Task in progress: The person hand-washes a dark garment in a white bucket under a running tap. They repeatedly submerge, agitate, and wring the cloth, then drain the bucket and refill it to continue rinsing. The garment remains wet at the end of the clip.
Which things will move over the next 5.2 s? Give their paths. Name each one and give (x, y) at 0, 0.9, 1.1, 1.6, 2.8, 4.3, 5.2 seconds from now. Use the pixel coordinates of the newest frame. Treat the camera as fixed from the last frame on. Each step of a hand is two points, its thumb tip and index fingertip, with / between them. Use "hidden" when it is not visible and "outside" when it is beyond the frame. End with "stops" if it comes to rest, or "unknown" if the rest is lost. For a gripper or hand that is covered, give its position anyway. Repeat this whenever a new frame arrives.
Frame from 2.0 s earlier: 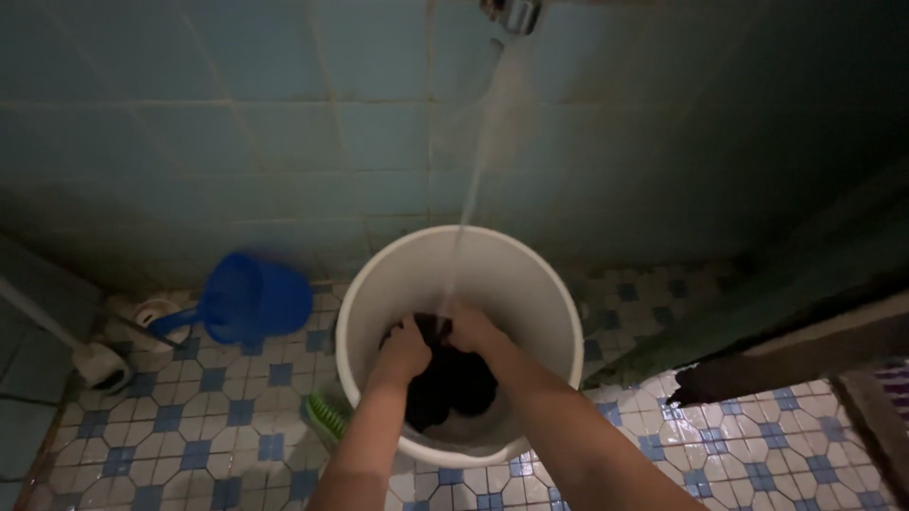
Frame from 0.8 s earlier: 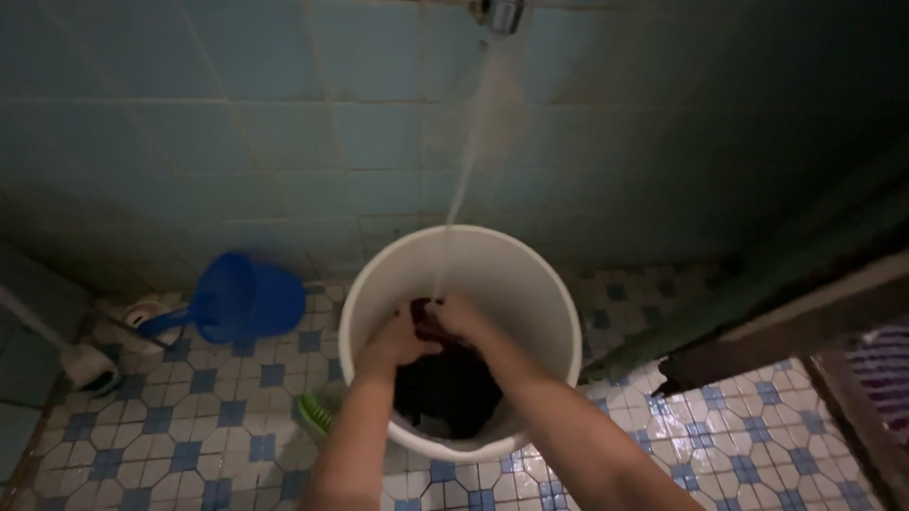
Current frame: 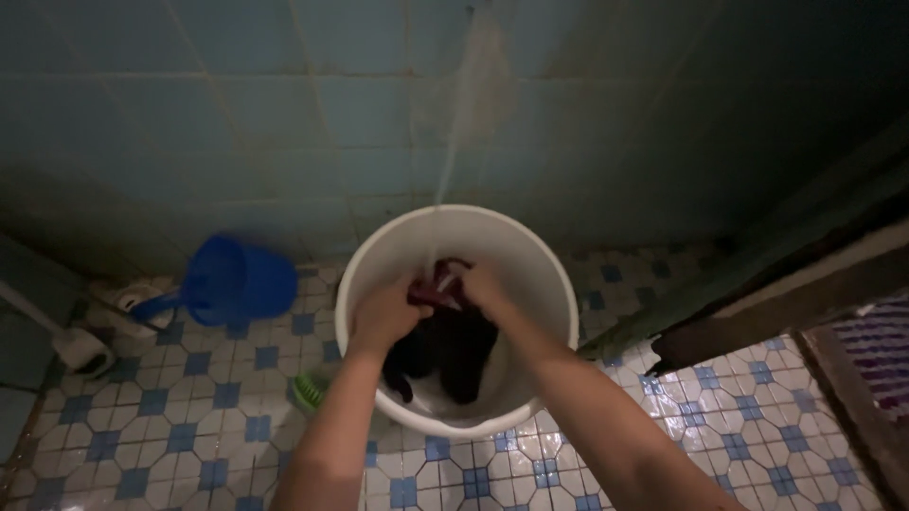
maroon patterned garment: (446, 335) (445, 334) (451, 356) (453, 321) (452, 356) (441, 341) (446, 312)
left hand: (429, 310)/(418, 275) (417, 308)/(404, 282) (418, 322)/(401, 305) (429, 312)/(408, 277) (420, 286)/(417, 272) (402, 260)/(402, 260) (444, 305)/(425, 253)
right hand: (448, 269)/(446, 266) (450, 267)/(447, 257) (465, 297)/(452, 289) (482, 245)/(476, 248) (455, 289)/(460, 287) (435, 268)/(437, 268) (462, 232)/(459, 238)

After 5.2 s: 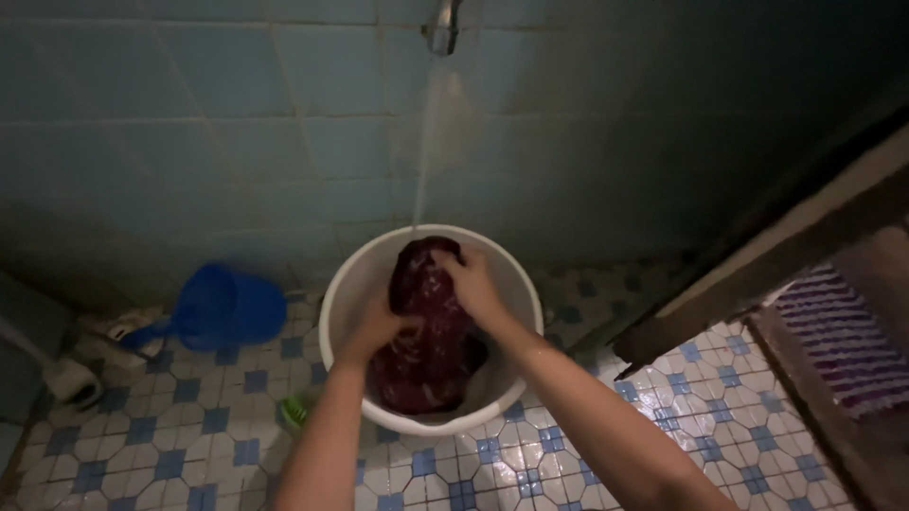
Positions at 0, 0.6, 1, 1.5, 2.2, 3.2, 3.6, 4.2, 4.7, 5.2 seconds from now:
maroon patterned garment: (429, 326) (428, 292) (437, 332) (429, 365) (428, 365) (423, 309) (433, 337) (433, 338) (434, 313) (407, 293)
left hand: (426, 320)/(409, 273) (411, 237)/(382, 219) (404, 276)/(401, 281) (386, 316)/(389, 307) (390, 339)/(379, 320) (425, 240)/(407, 208) (429, 274)/(426, 277) (406, 264)/(401, 254) (446, 322)/(443, 295) (421, 304)/(415, 294)
right hand: (441, 251)/(438, 256) (498, 199)/(491, 223) (473, 262)/(470, 278) (439, 322)/(441, 298) (436, 298)/(442, 305) (452, 194)/(434, 187) (454, 241)/(436, 237) (411, 292)/(420, 296) (438, 259)/(430, 265) (447, 254)/(437, 251)

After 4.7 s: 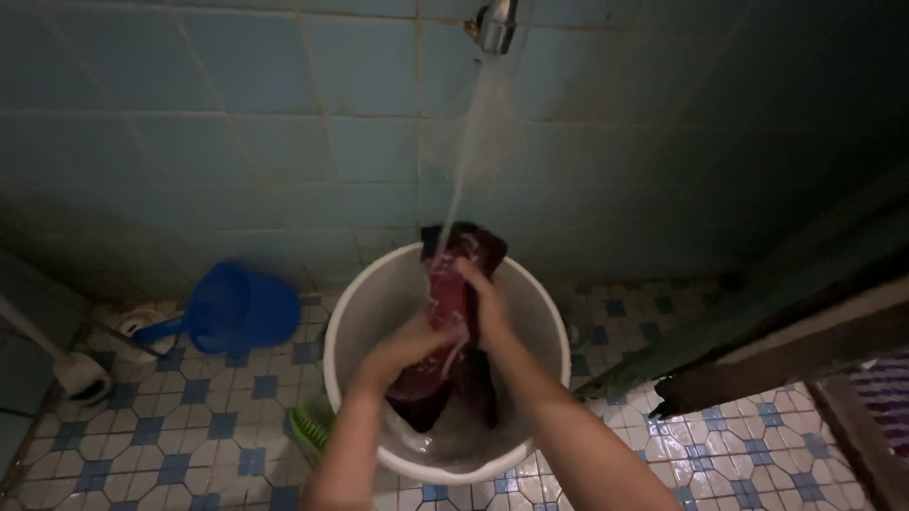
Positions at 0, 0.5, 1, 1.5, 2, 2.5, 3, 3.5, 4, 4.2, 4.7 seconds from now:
maroon patterned garment: (450, 319) (423, 296) (409, 277) (427, 268) (417, 263) (431, 243) (411, 238) (432, 254) (422, 275) (439, 264) (433, 310)
left hand: (463, 330)/(460, 300) (437, 308)/(431, 297) (428, 274)/(433, 272) (470, 328)/(460, 291) (447, 282)/(436, 262) (468, 272)/(456, 258) (433, 241)/(424, 235) (453, 260)/(444, 246) (438, 256)/(428, 267) (460, 315)/(451, 291) (426, 410)/(416, 337)
right hand: (458, 263)/(448, 267) (467, 258)/(455, 253) (429, 332)/(426, 292) (425, 304)/(435, 259) (471, 255)/(452, 264) (456, 260)/(434, 263) (462, 259)/(429, 266) (458, 253)/(434, 250) (463, 262)/(446, 269) (470, 253)/(457, 248) (477, 263)/(465, 259)

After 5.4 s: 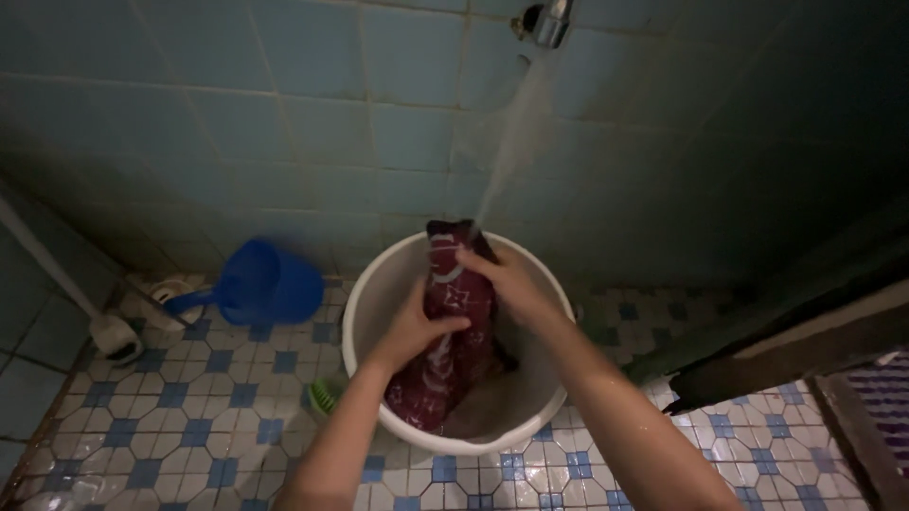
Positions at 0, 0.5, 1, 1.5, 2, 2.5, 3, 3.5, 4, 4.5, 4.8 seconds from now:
maroon patterned garment: (449, 326) (450, 343) (452, 360) (452, 358) (462, 327) (460, 295) (451, 259) (447, 346) (436, 370) (449, 374) (449, 371)
left hand: (467, 322)/(444, 269) (451, 331)/(437, 280) (448, 334)/(445, 294) (441, 326)/(437, 291) (439, 284)/(409, 275) (412, 277)/(421, 267) (400, 168)/(406, 162) (450, 302)/(449, 301) (403, 308)/(403, 313) (407, 326)/(405, 332) (412, 325)/(407, 337)
right hand: (469, 253)/(459, 252) (456, 290)/(455, 298) (449, 294)/(457, 280) (452, 295)/(456, 274) (526, 252)/(520, 225) (519, 209)/(520, 184) (543, 226)/(558, 211) (483, 280)/(491, 290) (423, 362)/(435, 298) (407, 393)/(407, 333) (410, 352)/(416, 339)

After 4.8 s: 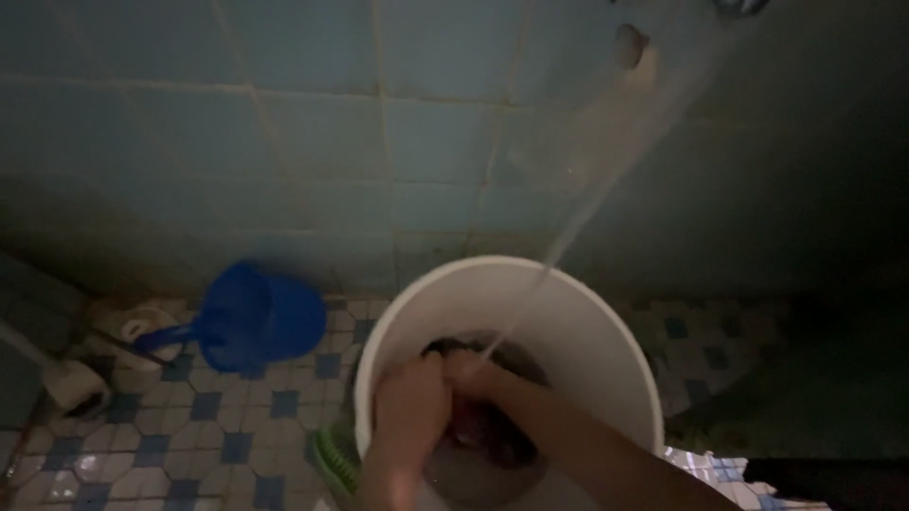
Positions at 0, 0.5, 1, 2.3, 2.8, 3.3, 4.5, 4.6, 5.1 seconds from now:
maroon patterned garment: (483, 420) (484, 432) (536, 368) (481, 434) (485, 434) (505, 393) (485, 434) (482, 428) (481, 422)
left hand: (442, 376)/(435, 390) (430, 357)/(430, 354) (442, 354)/(438, 319) (437, 380)/(435, 392) (428, 359)/(423, 372) (476, 370)/(472, 342) (441, 356)/(436, 358) (444, 359)/(435, 362) (423, 355)/(426, 358)
right hand: (433, 391)/(439, 373) (446, 388)/(459, 364) (587, 303)/(594, 245) (442, 415)/(449, 412) (451, 398)/(462, 380) (531, 314)/(535, 301) (449, 444)/(432, 398) (457, 433)/(443, 394) (452, 430)/(452, 398)

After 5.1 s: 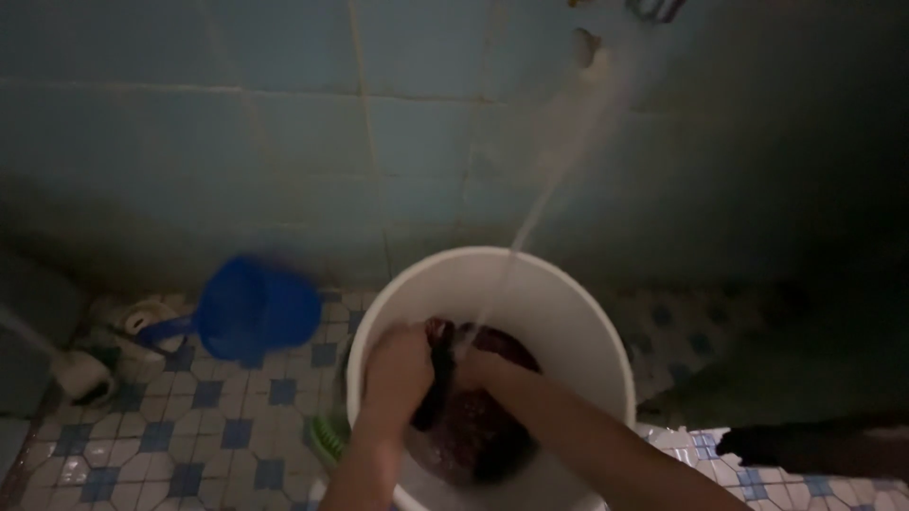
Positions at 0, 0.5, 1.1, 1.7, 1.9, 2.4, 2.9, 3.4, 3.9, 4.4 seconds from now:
maroon patterned garment: (473, 412) (490, 414) (531, 335) (487, 425) (476, 418) (465, 427) (469, 417) (493, 389) (506, 353) (510, 362)
left hand: (415, 347)/(418, 350) (428, 328)/(426, 330) (446, 318)/(427, 352) (443, 342)/(434, 354) (436, 363)/(429, 367) (429, 356)/(419, 372) (464, 389)/(454, 308) (491, 330)/(479, 292) (486, 279)/(428, 196) (487, 294)/(446, 251)
right hand: (446, 420)/(446, 389) (505, 371)/(485, 362) (565, 251)/(561, 247) (469, 444)/(450, 360) (459, 398)/(454, 349) (436, 394)/(438, 338) (472, 388)/(454, 348) (499, 367)/(491, 322) (538, 347)/(522, 273) (531, 314)/(545, 272)

